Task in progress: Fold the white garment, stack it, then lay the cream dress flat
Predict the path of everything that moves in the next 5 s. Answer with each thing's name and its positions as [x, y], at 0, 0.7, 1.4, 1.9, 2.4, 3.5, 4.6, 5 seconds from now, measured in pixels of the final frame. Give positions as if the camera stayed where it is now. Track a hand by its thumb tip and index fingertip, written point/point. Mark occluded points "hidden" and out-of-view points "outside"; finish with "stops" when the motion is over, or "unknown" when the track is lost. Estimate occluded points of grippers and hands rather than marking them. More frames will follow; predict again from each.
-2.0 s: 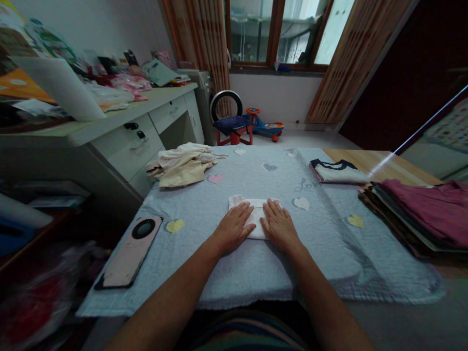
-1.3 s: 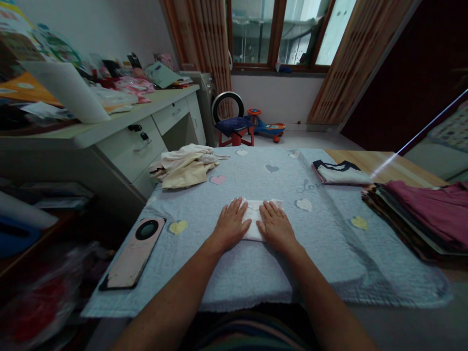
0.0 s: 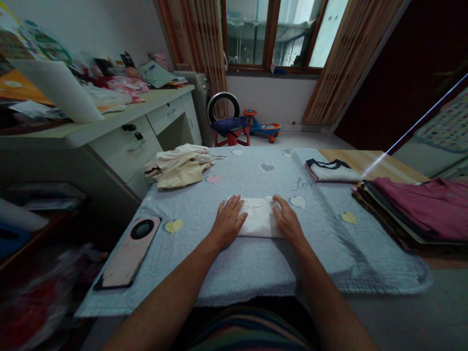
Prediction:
left hand: [245, 214]/[244, 202] [248, 220]/[244, 204] [230, 208]/[223, 206] [232, 209]/[224, 209] [233, 209]/[230, 208] [237, 212]/[240, 206] stops
right hand: [274, 207]/[270, 196] [259, 219]/[259, 204] [274, 211]/[278, 209] [274, 213]/[280, 212] [274, 211]/[276, 212] [273, 211]/[270, 203] stops

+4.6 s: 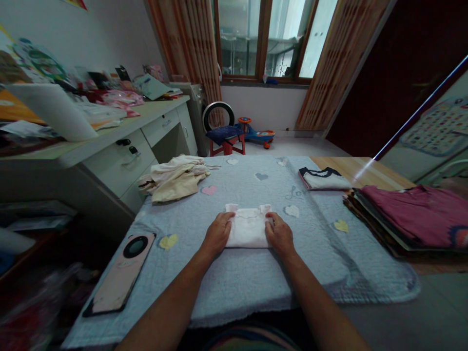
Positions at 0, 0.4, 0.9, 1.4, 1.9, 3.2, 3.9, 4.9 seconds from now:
folded white garment: [248, 227] [248, 227] [248, 227] [248, 227] [247, 227] [260, 220] [313, 175] [326, 173]
left hand: [230, 222]/[235, 215] [229, 223]/[234, 217] [229, 223]/[234, 217] [229, 223]/[234, 217] [229, 223]/[234, 217] [240, 218]/[242, 210] [291, 177]/[296, 175] [312, 178]/[312, 170]
right hand: [269, 223]/[266, 216] [269, 223]/[266, 216] [269, 223]/[265, 216] [268, 223]/[265, 216] [268, 223]/[264, 216] [283, 215]/[277, 209] [333, 177]/[325, 176] [339, 175]/[335, 173]

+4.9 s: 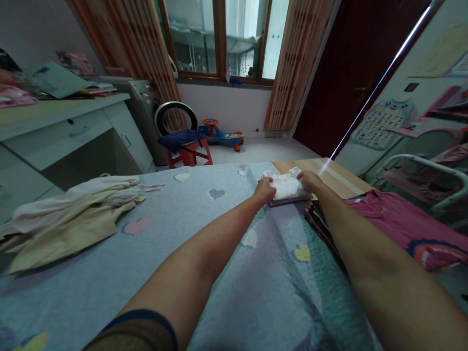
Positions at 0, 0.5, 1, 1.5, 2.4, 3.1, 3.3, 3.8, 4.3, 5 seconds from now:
cream dress with white ruffle: [73, 232] [73, 232] [73, 232] [73, 232] [73, 232] [73, 232] [72, 231] [96, 226] [140, 240] [167, 234]
left hand: [272, 191]/[272, 181] [271, 191]/[270, 183] [281, 199]/[276, 186] [274, 202]/[271, 188] [163, 253]/[164, 235] [88, 248]/[73, 230] [78, 254]/[67, 234] [124, 243]/[129, 235] [171, 273]/[181, 261] [121, 244]/[119, 235]

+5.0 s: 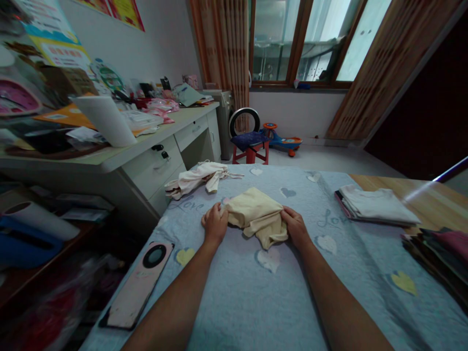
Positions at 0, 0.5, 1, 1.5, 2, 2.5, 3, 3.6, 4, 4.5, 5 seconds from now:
cream dress with white ruffle: [255, 214] [262, 218] [265, 217] [262, 216] [258, 212] [250, 209] [251, 219] [260, 214] [261, 217] [262, 215] [256, 215]
left hand: [225, 211]/[222, 204] [226, 206]/[229, 202] [231, 210]/[232, 200] [265, 245]/[267, 227] [253, 223]/[258, 221] [236, 211]/[240, 207] [244, 214]/[248, 219] [268, 238]/[261, 218] [247, 224]/[251, 218] [237, 211]/[236, 208] [248, 238]/[249, 219]
right hand: [279, 211]/[275, 208] [289, 209]/[285, 208] [293, 210]/[289, 202] [290, 214]/[287, 205] [284, 214]/[284, 207] [259, 238]/[257, 215] [271, 218]/[270, 220] [289, 209]/[277, 206] [280, 231]/[271, 220] [291, 213]/[287, 204] [271, 227]/[271, 205]

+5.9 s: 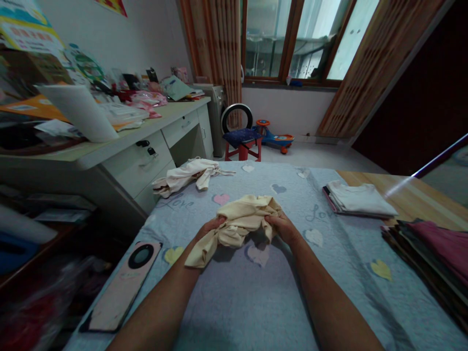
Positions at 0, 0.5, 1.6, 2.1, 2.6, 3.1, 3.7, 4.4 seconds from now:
cream dress with white ruffle: [241, 220] [259, 222] [260, 202] [262, 202] [260, 221] [259, 220] [256, 225] [252, 217]
left hand: [227, 218]/[235, 219] [227, 215]/[233, 207] [229, 190]/[227, 171] [256, 238]/[257, 215] [225, 247]/[226, 236] [231, 241]/[226, 224] [212, 246]/[210, 230] [248, 279]/[255, 250]
right hand: [265, 219]/[259, 207] [281, 204]/[271, 209] [290, 187]/[295, 181] [277, 232]/[279, 213] [304, 245]/[296, 233] [296, 248]/[291, 231] [293, 254]/[289, 239] [296, 237]/[289, 223]

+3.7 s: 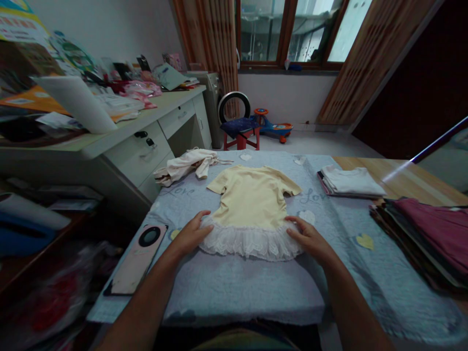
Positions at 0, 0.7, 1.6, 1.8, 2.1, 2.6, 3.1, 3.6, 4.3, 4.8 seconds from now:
cream dress with white ruffle: [252, 208] [249, 200] [248, 199] [248, 198] [249, 196] [249, 196] [249, 197] [251, 203] [252, 209] [252, 210]
left hand: [213, 226]/[211, 214] [246, 253]/[252, 229] [245, 234]/[250, 233] [246, 243]/[248, 229] [234, 227]/[238, 216] [229, 212]/[230, 207] [234, 213]/[236, 208] [237, 230]/[247, 231] [243, 261]/[249, 260] [250, 263]/[260, 243]
right hand: [286, 231]/[283, 219] [288, 215]/[283, 204] [260, 214]/[263, 218] [261, 206]/[264, 211] [259, 218]/[258, 209] [260, 204]/[260, 208] [258, 207]/[265, 208] [274, 236]/[270, 231] [283, 248]/[282, 250] [290, 232]/[283, 223]

